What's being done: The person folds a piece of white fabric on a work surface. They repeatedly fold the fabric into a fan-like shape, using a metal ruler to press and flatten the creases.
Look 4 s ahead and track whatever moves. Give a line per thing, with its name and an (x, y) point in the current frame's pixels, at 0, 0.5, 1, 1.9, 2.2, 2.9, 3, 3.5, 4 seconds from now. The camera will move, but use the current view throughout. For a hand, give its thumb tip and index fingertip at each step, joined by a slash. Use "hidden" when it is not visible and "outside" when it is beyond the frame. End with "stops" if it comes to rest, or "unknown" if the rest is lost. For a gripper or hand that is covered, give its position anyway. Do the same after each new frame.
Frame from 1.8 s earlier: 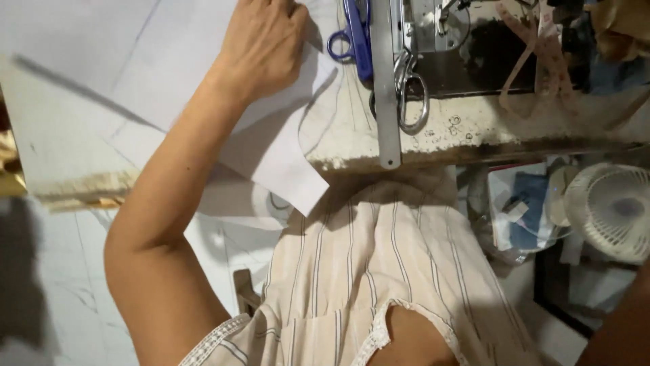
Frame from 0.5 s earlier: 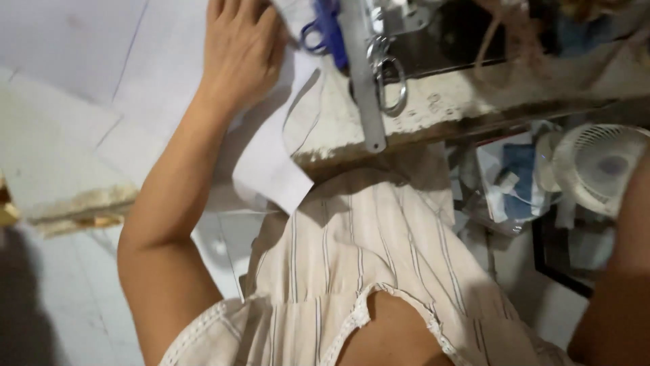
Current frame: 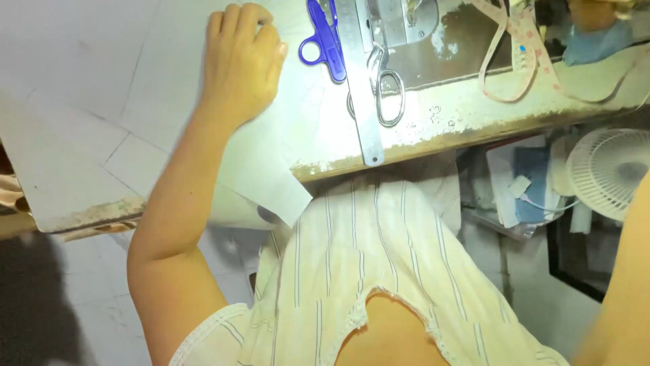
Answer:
metal ruler: (359, 71) (359, 71) (385, 48) (413, 26) stops
large silver scissors: (383, 63) (383, 63) (410, 54) (405, 21) (409, 38) (534, 61) (560, 65) stops
blue thread snips: (325, 43) (325, 43) (325, 43) (325, 43) (325, 43) (325, 43) (325, 43) (381, 52) (509, 55)
left hand: (282, 46)/(269, 47) (286, 44)/(273, 44) (284, 51)/(273, 55) (292, 55)/(282, 57) (292, 56)/(279, 58) (292, 56)/(279, 56) (294, 59)/(282, 59) (288, 53)/(278, 60) (286, 50)/(276, 55)

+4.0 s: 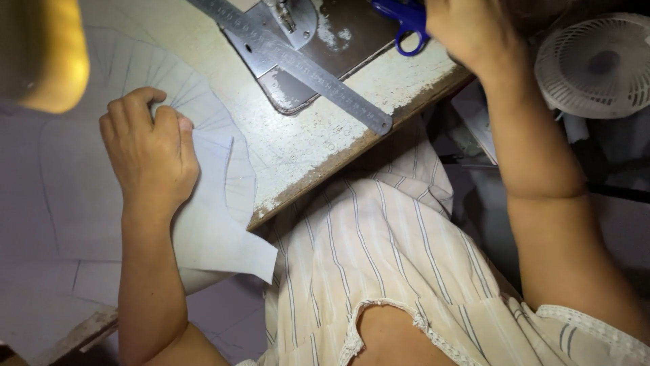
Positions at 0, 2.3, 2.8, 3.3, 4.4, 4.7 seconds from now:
blue thread snips: (408, 20) (422, 22) stops
left hand: (179, 118)/(172, 127) (185, 113)/(177, 119) (179, 114)/(175, 126) (187, 119)/(186, 134) stops

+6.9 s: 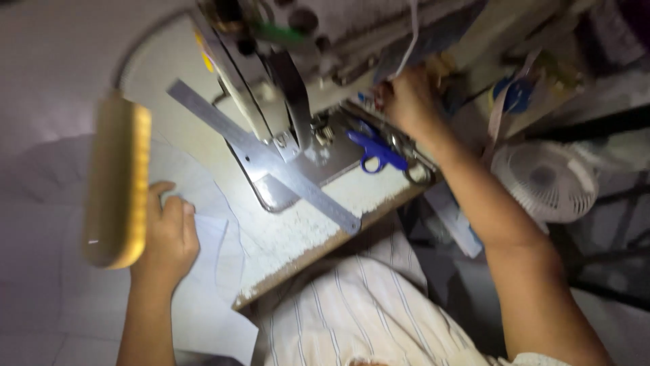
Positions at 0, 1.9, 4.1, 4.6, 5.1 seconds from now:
small printed packet: (371, 100) (386, 102) hidden hidden hidden
left hand: (182, 201)/(176, 213) (179, 198)/(176, 206) (174, 203)/(170, 218) (181, 199)/(173, 212) (204, 198)/(196, 206)
right hand: (379, 85)/(378, 81) (471, 83)/(473, 79) unknown

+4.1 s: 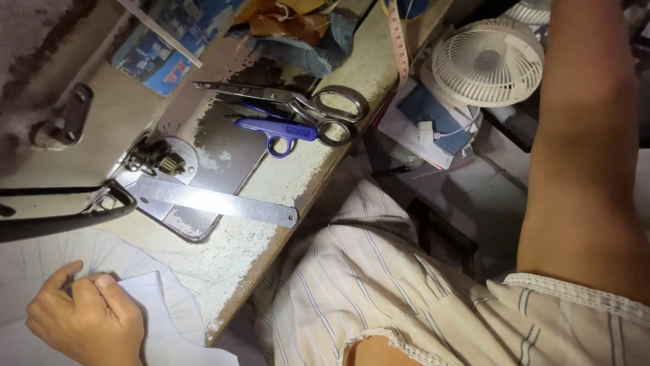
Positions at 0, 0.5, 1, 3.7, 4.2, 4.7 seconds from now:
white fabric pattern piece: (147, 320) (147, 320) (147, 320) (140, 257) (141, 245) (125, 349)
white fabric pattern piece: (61, 254) (61, 254) (61, 254) outside outside outside
left hand: (91, 278)/(98, 293) (92, 275)/(92, 289) (116, 262)/(114, 273) outside unknown

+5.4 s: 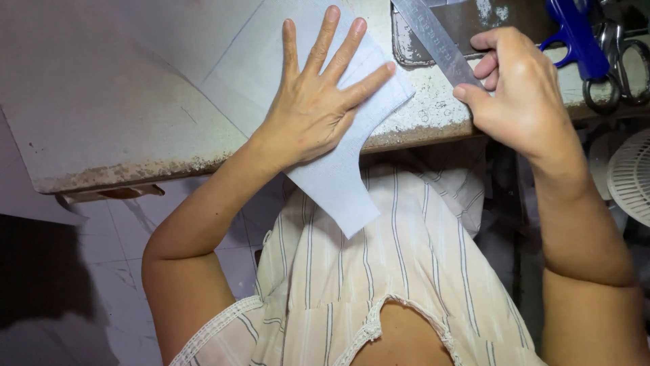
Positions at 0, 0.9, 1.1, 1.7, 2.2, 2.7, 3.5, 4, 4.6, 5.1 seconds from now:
white fabric pattern piece: (259, 56) (259, 56) (259, 56) (259, 56) (259, 56) (259, 56) (259, 56) (212, 43) (211, 17) (201, 18)
metal ruler: (435, 41) (582, 134) (613, 269) (539, 181) (521, 174) (488, 147) (594, 157) (554, 88) (540, 63) (540, 63)
left hand: (356, 94)/(386, 59) (361, 117)/(386, 85) (363, 120)/(388, 88) (361, 122)/(380, 96) (358, 121)/(375, 103) (358, 110)/(368, 99) (353, 112)/(358, 92) (356, 91)/(343, 22) (359, 96)/(338, 32) (357, 83)/(341, 35)
right hand: (460, 90)/(474, 46) (612, 185)/(616, 167) (586, 142)/(585, 99) (418, 123)/(409, 85) (401, 99)/(392, 59) (376, 72)/(371, 37) (492, 51)/(492, 33) (473, 8)/outside (450, 62)/(470, 42) (446, 59)/(463, 36)

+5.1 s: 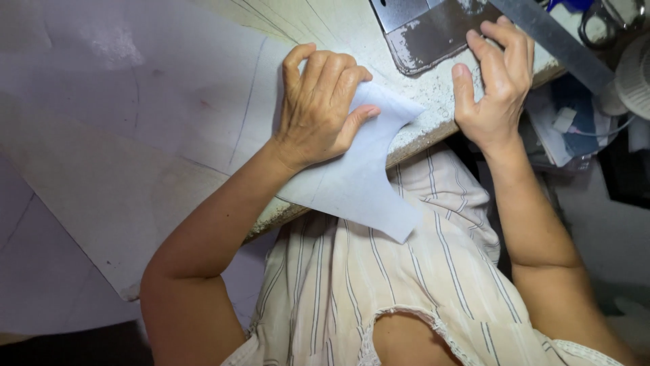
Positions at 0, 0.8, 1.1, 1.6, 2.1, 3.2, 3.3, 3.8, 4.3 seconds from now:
white fabric pattern piece: (249, 112) (301, 121) (291, 122) (284, 139) (287, 133) (279, 129) (279, 128) (276, 133) (265, 137)
left hand: (387, 109)/(363, 76) (423, 138)/(402, 115) (413, 119)/(400, 95) (421, 116)/(403, 83) (420, 121)/(399, 76) (400, 100)/(379, 84) (400, 100)/(379, 82) (403, 108)/(381, 75) (396, 97)/(380, 59)
right hand: (464, 63)/(469, 36) (480, 132)/(401, 137) (411, 142)/(398, 119) (420, 137)/(403, 104) (418, 125)/(401, 101) (422, 96)/(428, 78) (421, 95)/(428, 78) (422, 90)/(436, 63) (398, 106)/(377, 72)

